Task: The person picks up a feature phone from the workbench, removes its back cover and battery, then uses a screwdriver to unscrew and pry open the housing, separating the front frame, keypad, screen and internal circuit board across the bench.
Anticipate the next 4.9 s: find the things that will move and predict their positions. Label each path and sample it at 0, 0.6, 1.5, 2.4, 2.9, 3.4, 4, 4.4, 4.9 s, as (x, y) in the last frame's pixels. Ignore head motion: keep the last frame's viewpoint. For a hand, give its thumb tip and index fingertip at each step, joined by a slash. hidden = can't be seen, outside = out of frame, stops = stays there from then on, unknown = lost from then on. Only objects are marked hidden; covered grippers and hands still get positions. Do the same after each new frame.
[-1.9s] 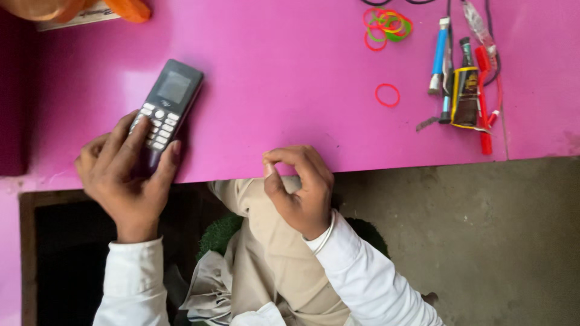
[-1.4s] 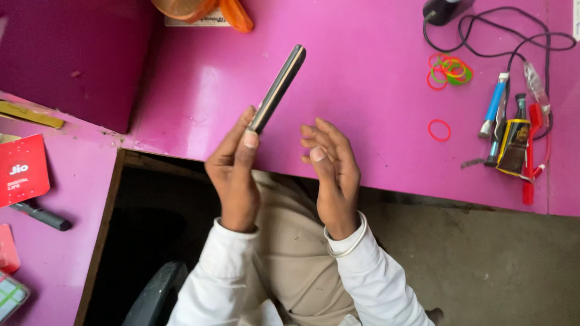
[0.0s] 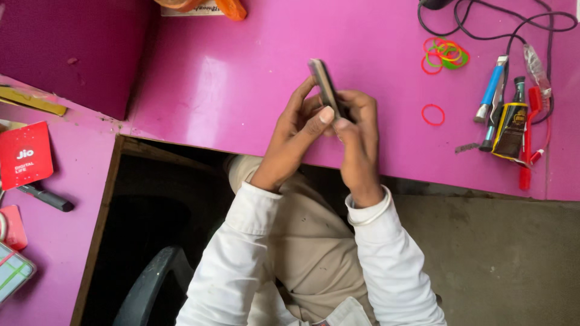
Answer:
feature phone: (326, 92) (253, 102) (286, 94) (297, 98) (290, 96) (281, 96) (285, 99) (290, 99) (318, 132)
black phone back cover: hidden (263, 100) (295, 92) (306, 96) (301, 95) (340, 87) (362, 91) stops
left hand: (316, 105)/(312, 73) (216, 88)/(248, 64) (305, 92)/(267, 37) (319, 113)/(283, 39) (301, 107)/(269, 41) (267, 94)/(282, 45) (255, 83)/(300, 74) (289, 90)/(266, 47) (314, 152)/(298, 118)
right hand: (340, 121)/(336, 98) (279, 141)/(294, 108) (301, 138)/(304, 109) (309, 142)/(313, 100) (307, 140)/(316, 96) (369, 110)/(381, 86) (368, 116)/(399, 94) (362, 120)/(389, 95) (521, 138)/(528, 124)

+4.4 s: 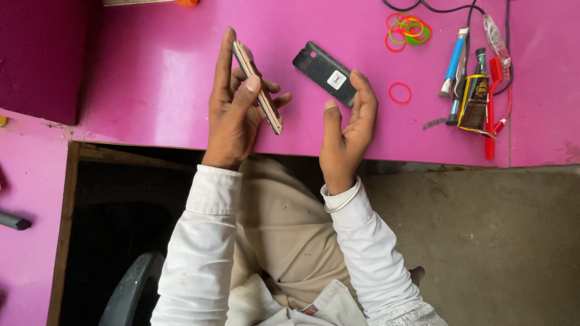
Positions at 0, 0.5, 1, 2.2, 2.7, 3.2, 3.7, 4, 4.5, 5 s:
feature phone: (257, 88) (290, 120) (290, 119) (287, 121) (290, 118) stops
green precision screwdriver: (481, 66) (481, 66) (479, 62) (350, 86) (313, 115) (297, 122) (293, 118) (295, 115) (302, 114) (304, 110)
black and yellow glue tube: (474, 102) (474, 102) (473, 97) (460, 102) stops
left hand: (254, 79)/(227, 34) (288, 141)/(267, 107) (288, 143)/(270, 87) (271, 143)/(258, 99) (276, 142)/(263, 100) (279, 138)/(267, 99) (279, 139)/(269, 101) (281, 140)/(253, 77) (283, 142)/(254, 77) (282, 140)/(260, 83)
right hand: (334, 104)/(357, 76) (487, 109)/(493, 95) (492, 75)/(497, 73) (347, 98)/(400, 66) (320, 127)/(344, 93) (304, 128)/(316, 101) (295, 128)/(313, 92) (298, 126)/(309, 90) (298, 122)/(314, 82) (306, 120)/(318, 80)

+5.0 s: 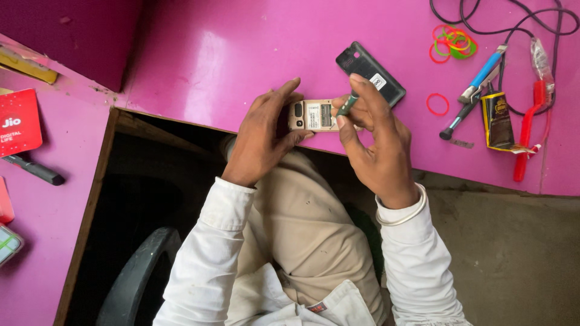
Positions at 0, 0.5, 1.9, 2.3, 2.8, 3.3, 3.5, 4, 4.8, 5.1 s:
green precision screwdriver: (347, 106) (351, 107) (353, 111) (327, 104) (336, 78) (371, 64) (372, 101) (367, 105) (367, 107) (371, 103)
left hand: (308, 137)/(296, 77) (308, 136)/(304, 116) (308, 137)/(306, 122) (306, 136)/(308, 123) stops
right hand: (337, 119)/(358, 81) (341, 120)/(367, 81) (344, 121)/(379, 81) (334, 123)/(362, 80) (340, 100)/(342, 77) (353, 81)/(398, 33) (359, 110)/(406, 72) (354, 117)/(390, 83) (356, 118)/(393, 84) (365, 116)/(407, 77)

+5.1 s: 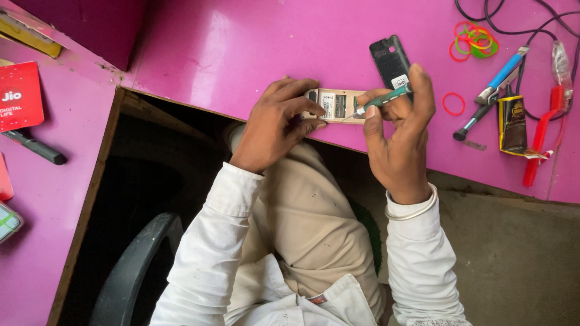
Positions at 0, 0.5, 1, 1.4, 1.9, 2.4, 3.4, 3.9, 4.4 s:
feature phone: (340, 106) (337, 104) (335, 104) (338, 101) (344, 86) (348, 67) (332, 91) stops
green precision screwdriver: (384, 99) (344, 99) (354, 92) (372, 75) (388, 88) (388, 90) (389, 79) (367, 81) (362, 82)
left hand: (318, 127)/(320, 112) (319, 126)/(319, 100) (323, 126)/(317, 106) (321, 123)/(315, 103) (318, 117)/(311, 68) (321, 116)/(312, 75) (319, 115)/(324, 88) (316, 117)/(328, 101) (317, 117)/(328, 102)
right hand: (376, 111)/(425, 73) (340, 122)/(354, 41) (350, 122)/(346, 44) (352, 104)/(369, 36) (363, 100)/(377, 75) (374, 90)/(382, 78) (372, 88)/(400, 59) (359, 93)/(389, 61) (356, 94)/(384, 60)

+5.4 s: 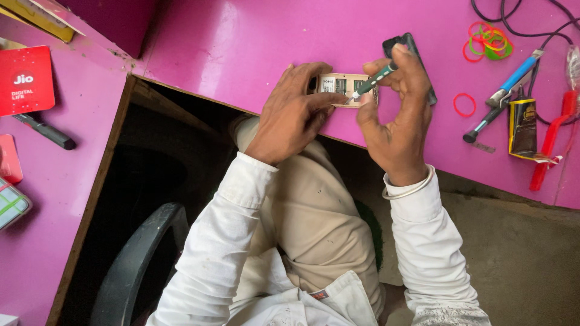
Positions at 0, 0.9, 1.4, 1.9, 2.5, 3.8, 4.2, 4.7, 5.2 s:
green precision screwdriver: (373, 81) (379, 82) (395, 74) (398, 75) (405, 77) (354, 90) (404, 85) (349, 98) (450, 65)
left hand: (326, 115)/(343, 97) (326, 115)/(339, 101) (346, 116)/(337, 106) (345, 117)/(333, 95) (341, 116)/(337, 65) (339, 116)/(338, 66) (339, 116)/(339, 65) (337, 118)/(338, 69) (350, 124)/(335, 70)
right hand: (365, 92)/(397, 54) (364, 98)/(410, 64) (377, 89)/(440, 51) (377, 89)/(444, 51) (386, 92)/(448, 45) (350, 98)/(379, 45) (379, 94)/(438, 38) (343, 106)/(365, 43) (437, 68)/(477, 30)

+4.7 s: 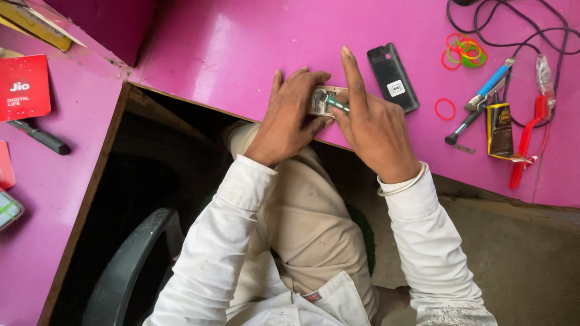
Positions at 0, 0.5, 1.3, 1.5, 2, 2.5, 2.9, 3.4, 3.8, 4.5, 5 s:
feature phone: (326, 101) (331, 101) (332, 97) (334, 96) (335, 96) (337, 96) (335, 96) (323, 98) (316, 94) (328, 95) (330, 96)
green precision screwdriver: (337, 104) (431, 73) (395, 115) (387, 114) (370, 114) (377, 110) (369, 114) (359, 111) (362, 110) (367, 107) (372, 110)
left hand: (327, 123)/(327, 76) (339, 129)/(323, 78) (338, 140)/(337, 109) (339, 140)/(339, 109) (338, 139)/(340, 107) (339, 139)/(341, 108) (339, 138)/(340, 108) (325, 140)/(328, 109) (311, 140)/(317, 108) (330, 138)/(330, 109) (333, 137)/(333, 108)
right hand: (332, 112)/(350, 52) (419, 76)/(453, 40) (382, 125)/(433, 105) (374, 124)/(417, 103) (360, 123)/(389, 100) (364, 121)/(402, 94) (357, 122)/(390, 96) (343, 121)/(371, 93) (322, 124)/(349, 99) (355, 114)/(383, 91) (362, 118)/(399, 88)

